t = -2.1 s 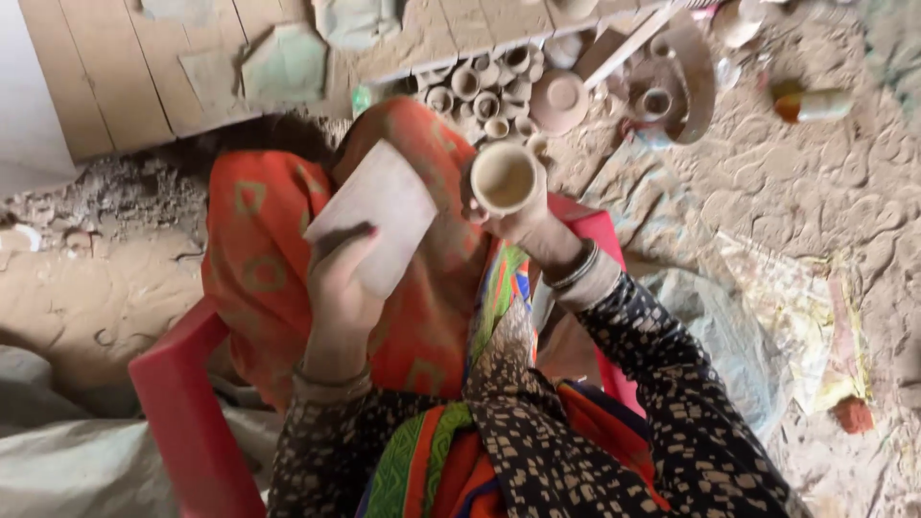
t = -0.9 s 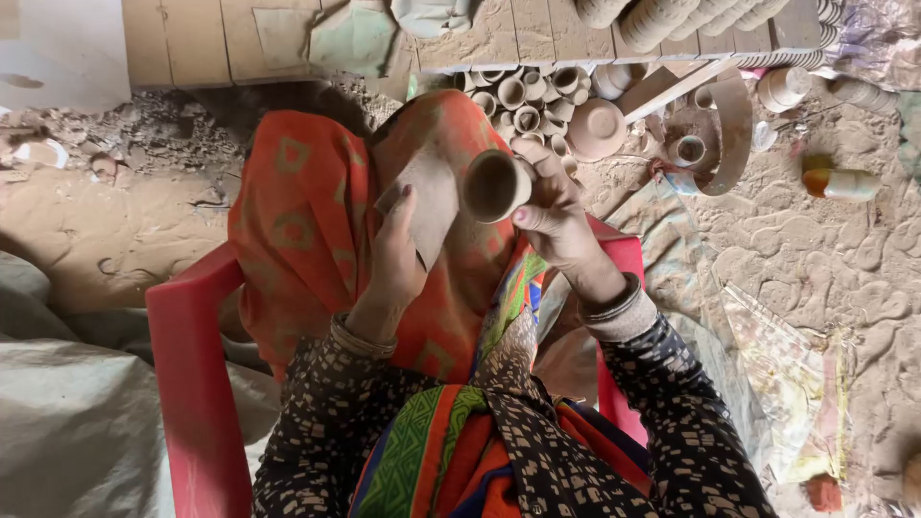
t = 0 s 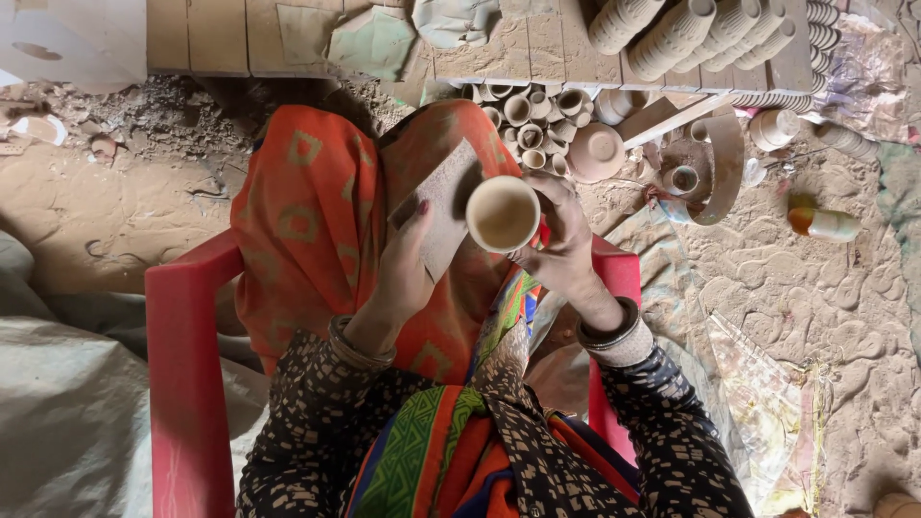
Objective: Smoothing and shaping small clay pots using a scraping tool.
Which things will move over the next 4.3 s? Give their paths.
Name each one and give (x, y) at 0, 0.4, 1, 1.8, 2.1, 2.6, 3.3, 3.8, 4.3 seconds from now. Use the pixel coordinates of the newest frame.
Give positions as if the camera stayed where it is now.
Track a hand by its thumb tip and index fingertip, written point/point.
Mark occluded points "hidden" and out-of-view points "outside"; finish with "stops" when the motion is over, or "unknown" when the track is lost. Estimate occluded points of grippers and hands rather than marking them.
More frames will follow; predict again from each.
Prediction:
square sandpaper scraper: (440, 209) (443, 208) (444, 207) (475, 208) (480, 206) (487, 206) (481, 188) (434, 184) (517, 239)
small ribbed clay cup: (504, 214) (508, 217) (510, 207) (553, 200) (549, 201) (549, 195) (541, 196) (542, 204) (539, 197)
left hand: (437, 238)/(436, 207) (432, 237)/(440, 206) (434, 235)/(436, 203) (495, 245)/(508, 194) (510, 242)/(523, 202) (509, 241)/(519, 209) (505, 233)/(520, 206) (447, 204)/(460, 166) (534, 264)/(540, 221)
right hand: (504, 242)/(531, 180) (495, 243)/(525, 180) (489, 248)/(531, 174) (517, 213)/(574, 166) (514, 209)/(569, 166) (512, 212)/(561, 163) (507, 219)/(544, 166) (508, 220)/(553, 167) (518, 205)/(556, 167)

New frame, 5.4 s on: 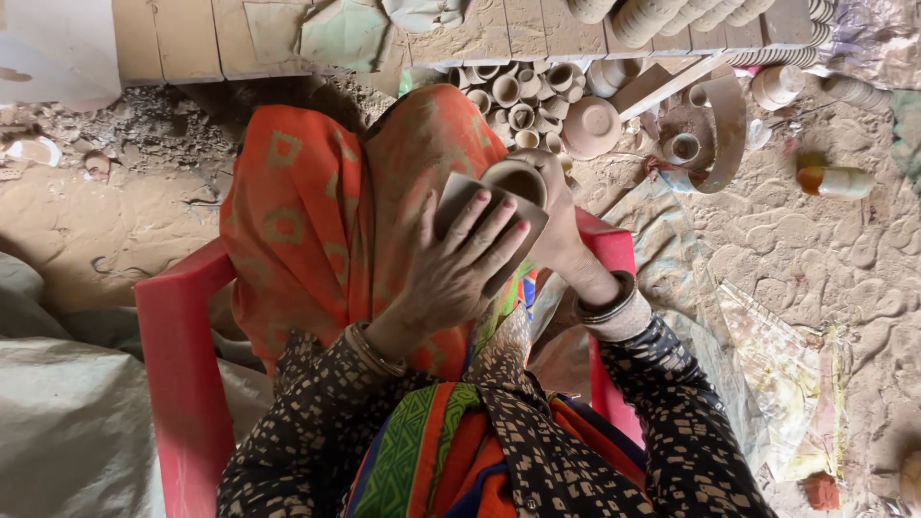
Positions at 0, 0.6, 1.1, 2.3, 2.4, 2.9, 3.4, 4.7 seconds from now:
square sandpaper scraper: (486, 227) (516, 237) (372, 201) (488, 236) (456, 211) (428, 190) (394, 189) (431, 207)
small ribbed clay cup: (514, 190) (510, 199) (506, 207) hidden hidden (482, 247) (495, 220) (482, 263)
left hand: (520, 268)/(530, 223) (533, 276)/(556, 236) (400, 227)/(370, 161) (523, 259)/(515, 197) (508, 243)/(497, 181) (430, 203)/(423, 154) (401, 214)/(383, 155) (438, 179)/(435, 143)
right hand: (489, 217)/(506, 169) (478, 234)/(490, 186) (470, 231)/(507, 169) (484, 239)/(487, 196) (481, 235)/(487, 195) (467, 254)/(480, 207) (465, 262)/(490, 186) (466, 295)/(463, 230)

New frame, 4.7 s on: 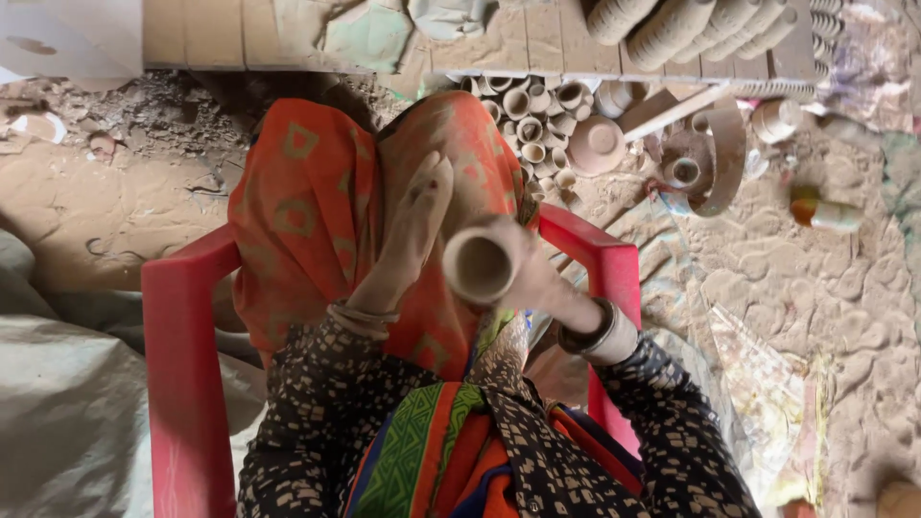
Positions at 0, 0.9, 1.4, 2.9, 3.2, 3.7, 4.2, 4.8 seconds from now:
square sandpaper scraper: (432, 206) (443, 226) (431, 220) (432, 216) (446, 212) (438, 215) (448, 219) (445, 210)
small ribbed clay cup: (482, 263) (491, 219) (481, 195) (486, 190) (490, 180) (495, 179) stops
left hand: (441, 179)/(439, 143) (430, 207)/(458, 169) (416, 202)/(438, 169) (426, 212)/(438, 172) (445, 229)/(441, 173) (479, 243)/(483, 190) (500, 260)/(492, 198) (478, 233)/(487, 181)
right hand: (464, 295)/(465, 229) (467, 249)/(503, 190) (527, 190)/(497, 195) (500, 220)/(492, 182) (497, 216)/(493, 190) (499, 213)/(495, 193) (500, 207)/(496, 192) (498, 209)/(502, 201)

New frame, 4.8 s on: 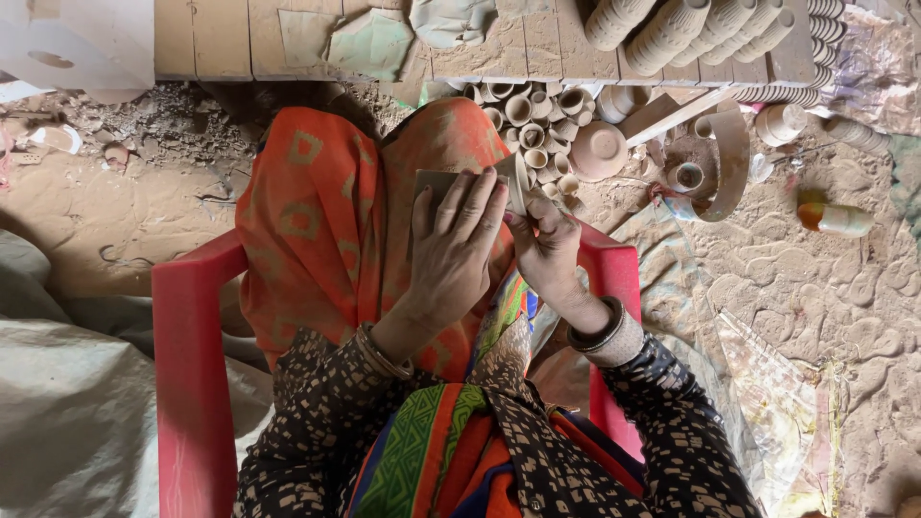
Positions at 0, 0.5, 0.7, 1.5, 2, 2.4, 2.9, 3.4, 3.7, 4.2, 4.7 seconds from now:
square sandpaper scraper: (455, 213) (452, 227) (442, 214) (443, 224) (426, 197) (438, 216) (437, 200) (429, 212) (435, 222) (443, 220) (440, 202)
small ribbed clay cup: (509, 183) (511, 183) (507, 188) (508, 190) (484, 200) (495, 196) (480, 209) (493, 194) (495, 194) (492, 195) (486, 213)
left hand: (487, 236)/(497, 185) (498, 236)/(495, 186) (482, 223)/(482, 171) (484, 235)/(485, 185) (423, 220)/(432, 161) (482, 241)/(485, 192) (435, 229)/(450, 188) (429, 237)/(441, 179) (438, 239)/(442, 179) (488, 253)/(493, 202) (436, 221)/(441, 164)
right hand: (508, 213)/(512, 204) (512, 216)/(514, 204) (507, 220)/(507, 209) (504, 223)/(498, 202) (496, 230)/(489, 213) (500, 224)/(495, 208) (495, 237)/(490, 221) (502, 232)/(499, 213) (505, 229)/(499, 200) (512, 227)/(499, 204) (492, 252)/(489, 230)

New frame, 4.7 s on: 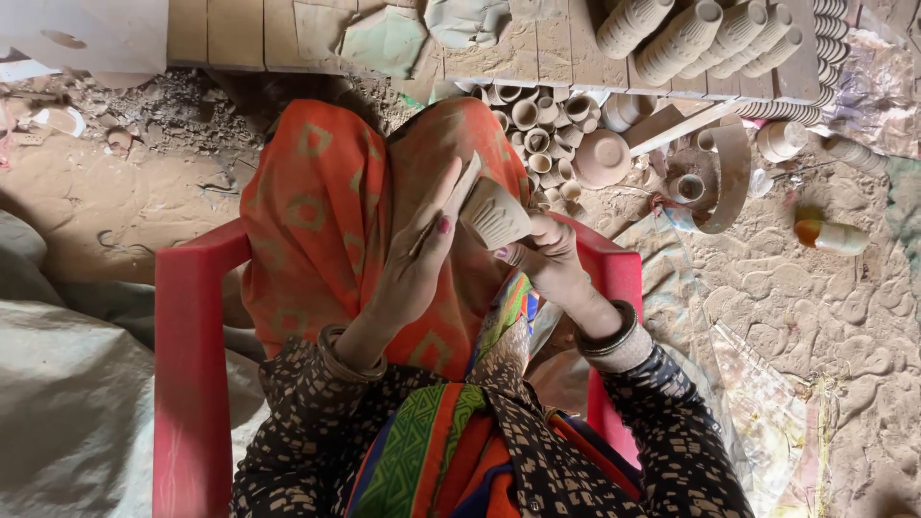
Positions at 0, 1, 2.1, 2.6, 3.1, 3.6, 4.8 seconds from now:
square sandpaper scraper: (453, 201) (459, 206) (416, 149) (421, 160) (428, 158) (432, 144) (433, 139)
small ribbed clay cup: (495, 214) (514, 218) (609, 157) outside outside outside outside
left hand: (448, 220)/(455, 164) (494, 238)/(488, 177) (384, 121)/(422, 123) (391, 132)/(414, 136) (395, 132)/(421, 134) (398, 128)/(424, 131) (398, 119)/(422, 122)
right hand: (500, 254)/(497, 232) (485, 245)/(481, 222) (580, 186)/(601, 163) (638, 17)/outside (633, 12)/(655, 7) (593, 28)/(603, 17) (506, 10)/(507, 7)

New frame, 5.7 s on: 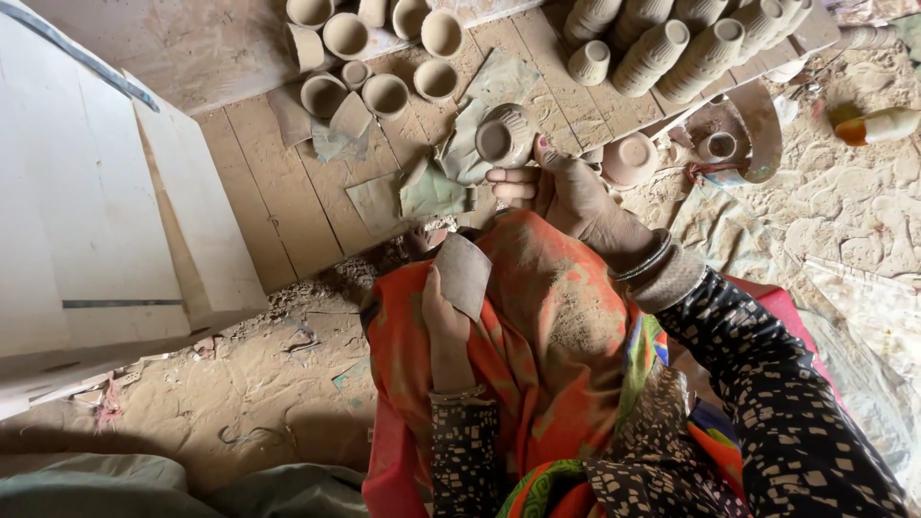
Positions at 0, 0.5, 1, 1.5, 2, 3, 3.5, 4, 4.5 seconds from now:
square sandpaper scraper: (460, 276) (476, 264) (478, 264) (474, 257) (478, 273) (461, 269) (447, 265) (465, 253) (456, 259)
small ribbed clay cup: (504, 137) (613, 185) hidden hidden hidden hidden hidden hidden hidden
small ribbed clay cup: (436, 79) (436, 79) (436, 79) (436, 79) (436, 79) (511, 146) (586, 162) (619, 199) hidden
left hand: (425, 272)/(447, 258) (446, 260)/(468, 248) (448, 259)/(459, 248) (419, 251)/(433, 240) (377, 263)/(394, 249) (413, 258)/(433, 242) (420, 256)/(441, 242) (440, 240)/(460, 230) (432, 249)/(439, 237)
right hand: (543, 138)/(508, 159) (627, 182)/(611, 181) (622, 174)/(620, 171) (594, 139)/(589, 132) (455, 123)/(453, 109) (547, 161)/(536, 147) (606, 173)/(593, 160) (634, 178)/(622, 183) (640, 163)/(632, 159)

